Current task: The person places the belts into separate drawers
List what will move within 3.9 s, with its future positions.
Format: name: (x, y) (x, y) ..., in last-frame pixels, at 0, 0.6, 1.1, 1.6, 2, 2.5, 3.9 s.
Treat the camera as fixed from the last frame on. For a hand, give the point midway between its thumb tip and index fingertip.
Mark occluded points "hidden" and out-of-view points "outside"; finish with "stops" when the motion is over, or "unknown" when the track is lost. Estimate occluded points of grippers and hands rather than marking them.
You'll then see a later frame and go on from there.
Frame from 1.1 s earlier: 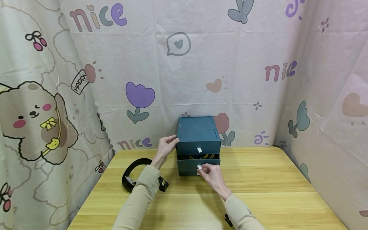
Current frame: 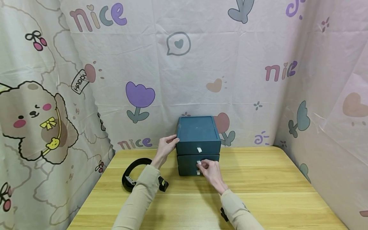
left hand: (174, 138) (174, 138) (174, 137) (174, 137) (173, 137) (173, 139) (173, 154)
right hand: (194, 167) (195, 166) (194, 166) (194, 166) (195, 165) (201, 160) (219, 139)

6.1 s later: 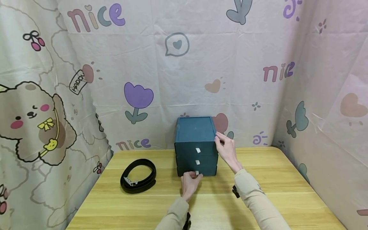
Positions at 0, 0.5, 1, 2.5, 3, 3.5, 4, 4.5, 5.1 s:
left hand: (196, 176) (196, 176) (195, 176) (196, 180) (196, 182) (196, 183) (196, 186) (196, 188) (196, 191)

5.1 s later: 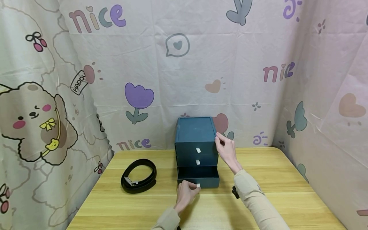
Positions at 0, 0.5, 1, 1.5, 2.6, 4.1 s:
left hand: (196, 190) (196, 193) (196, 195) (197, 197) (197, 201) (197, 207)

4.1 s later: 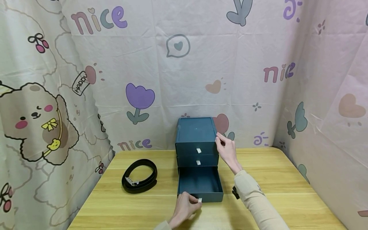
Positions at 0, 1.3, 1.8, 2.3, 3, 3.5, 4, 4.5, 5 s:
left hand: (198, 207) (199, 209) (199, 208) (193, 200) (160, 176) (149, 179) (147, 185) (149, 186) (152, 186)

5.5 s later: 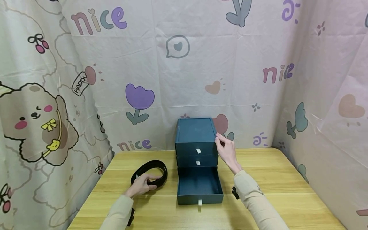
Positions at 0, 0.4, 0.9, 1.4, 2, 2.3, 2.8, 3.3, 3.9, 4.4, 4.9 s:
coiled black belt with silver buckle: (149, 176) (153, 175) (156, 175) (160, 175) (168, 179) (175, 181) (186, 181) (192, 181) (199, 181) stops
left hand: (154, 185) (158, 184) (160, 184) (164, 186) (173, 190) (179, 192) (190, 191) (200, 192) (205, 190) stops

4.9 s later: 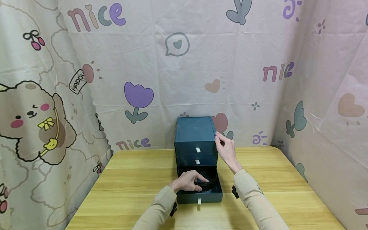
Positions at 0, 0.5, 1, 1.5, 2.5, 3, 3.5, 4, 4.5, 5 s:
left hand: (203, 188) (202, 190) (201, 192) (201, 193) (200, 193) (200, 192) (202, 187) (200, 186) (197, 191) (197, 200)

